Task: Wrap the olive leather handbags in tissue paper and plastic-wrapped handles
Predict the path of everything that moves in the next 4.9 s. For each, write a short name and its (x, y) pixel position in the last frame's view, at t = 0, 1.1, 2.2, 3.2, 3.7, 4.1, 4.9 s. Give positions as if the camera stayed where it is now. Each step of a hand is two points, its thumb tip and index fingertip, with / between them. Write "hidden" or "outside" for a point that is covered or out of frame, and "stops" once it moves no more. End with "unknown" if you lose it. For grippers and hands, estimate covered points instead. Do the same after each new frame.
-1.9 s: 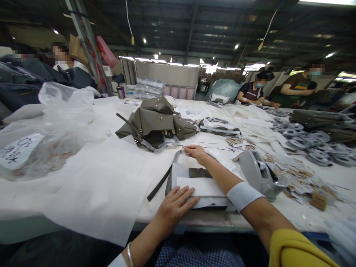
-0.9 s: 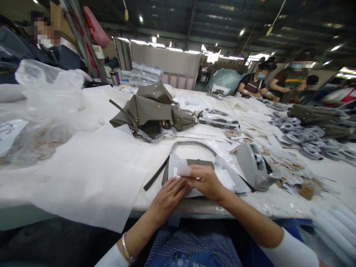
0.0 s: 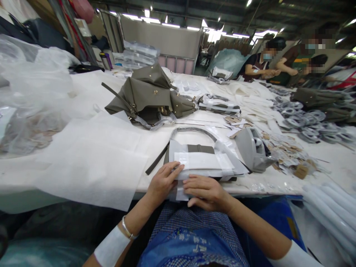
left hand: (173, 176)/(183, 166) (177, 175)/(186, 167) (180, 176)/(190, 169) (178, 174)/(185, 169) stops
right hand: (189, 201)/(184, 191) (189, 196)/(180, 192) (189, 207)/(178, 207) (182, 160)/(185, 160) (214, 150)/(211, 146) (265, 144)/(264, 150) (277, 161)/(273, 163)

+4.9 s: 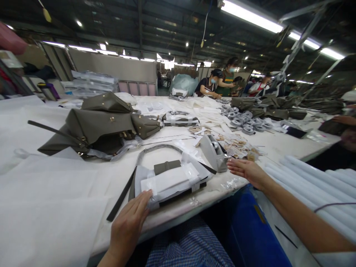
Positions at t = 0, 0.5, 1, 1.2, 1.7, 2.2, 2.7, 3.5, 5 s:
olive handbag with white tissue wrapping: (170, 179) (170, 179) (170, 179) (170, 179) (170, 179) (170, 179) (170, 179) (169, 184) (155, 181)
left hand: (145, 205)/(151, 191) (145, 205)/(151, 191) (144, 204)/(151, 193) (144, 203)/(150, 193) (145, 203)/(148, 192) (145, 204)/(148, 194) (143, 204)/(149, 192) (146, 205)/(151, 196) (116, 184)/(113, 165)
right hand: (230, 159)/(228, 161) (223, 171)/(220, 171) (162, 183)/(139, 176) (151, 188)/(127, 185) (149, 191)/(126, 184) (150, 194)/(129, 195) (150, 182)/(132, 174) (150, 188)/(142, 165) (183, 149)/(179, 138)

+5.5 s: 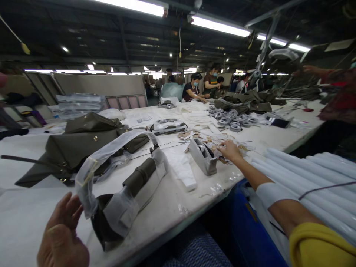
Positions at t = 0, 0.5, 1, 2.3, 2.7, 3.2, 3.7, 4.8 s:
paper hang tag with string: hidden (220, 147) (221, 155) (190, 170) (178, 178) (173, 193) (172, 189) (170, 200)
left hand: (63, 222)/(64, 196) (124, 228)/(129, 212) (172, 203)/(181, 193) (187, 168)/(183, 163) (174, 167)/(177, 168) (173, 165)/(176, 166) (170, 161)/(175, 159) (162, 165)/(167, 165)
right hand: (218, 147)/(219, 145) (219, 137)/(219, 139) (217, 150)/(218, 150) (189, 159)/(185, 159) (186, 165)/(181, 167) (179, 182)/(176, 176) (182, 186)/(180, 173) (195, 189)/(194, 182)

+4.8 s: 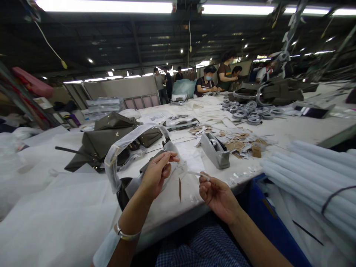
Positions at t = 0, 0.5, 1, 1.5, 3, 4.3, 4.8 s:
paper hang tag with string: (180, 185) (186, 186) (185, 194) (183, 182) (140, 177) (96, 205) (86, 204)
left hand: (172, 153)/(176, 155) (172, 154)/(177, 155) (176, 156)/(182, 158) (165, 153)/(170, 152) (98, 172)/(106, 174) (106, 203)/(104, 193) unknown
right hand: (204, 178)/(203, 172) (193, 187)/(190, 176) (186, 170)/(183, 167) (192, 182)/(185, 176) (130, 175)/(126, 159) (99, 207)/(86, 194) (123, 188)/(113, 186)

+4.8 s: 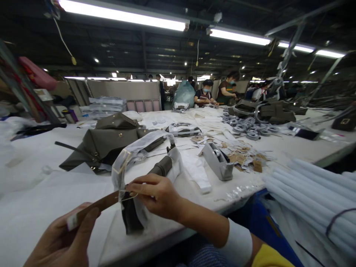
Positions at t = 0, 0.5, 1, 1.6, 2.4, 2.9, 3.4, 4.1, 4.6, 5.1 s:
paper hang tag with string: (96, 208) (148, 215) (156, 222) (154, 210) hidden hidden hidden hidden (148, 216) (148, 216)
coiled strap wrapped in plastic: hidden hidden hidden hidden (254, 134) (252, 137) (218, 123) (152, 173) (141, 152) (147, 139)
right hand: (135, 193)/(124, 190) (142, 193)/(133, 194) (133, 196)/(125, 191) (148, 195)/(139, 191) (246, 137)/(251, 134) (247, 137)/(250, 139) (225, 129)/(219, 128) (161, 171)/(156, 175) (142, 153)/(142, 154) (145, 143)/(146, 148)

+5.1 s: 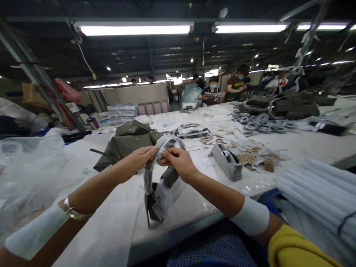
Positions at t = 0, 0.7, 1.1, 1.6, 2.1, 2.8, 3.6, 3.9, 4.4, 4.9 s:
coiled strap wrapped in plastic: (163, 149) (168, 139) (168, 143) (166, 144) (168, 143) (173, 147) stops
brown paper twist tie: hidden hidden hidden (199, 139) (197, 148) (179, 155) (174, 156) (173, 156) (173, 161) (170, 155)
left hand: (163, 148)/(165, 154) (163, 141)/(165, 144) (163, 147)/(165, 149) (163, 146)/(166, 149) (165, 146)/(167, 150) (170, 151)/(172, 154) (172, 156)/(173, 151) (171, 152)/(157, 137) (172, 154)/(169, 150) (168, 160)/(172, 149)
right hand: (161, 152)/(162, 155) (202, 145)/(204, 142) (203, 146)/(205, 144) (200, 139)/(201, 141) (199, 147)/(200, 149) (175, 156)/(175, 159) (177, 151)/(171, 154) (174, 151)/(170, 155) (178, 157)/(173, 151) (172, 155)/(174, 155)

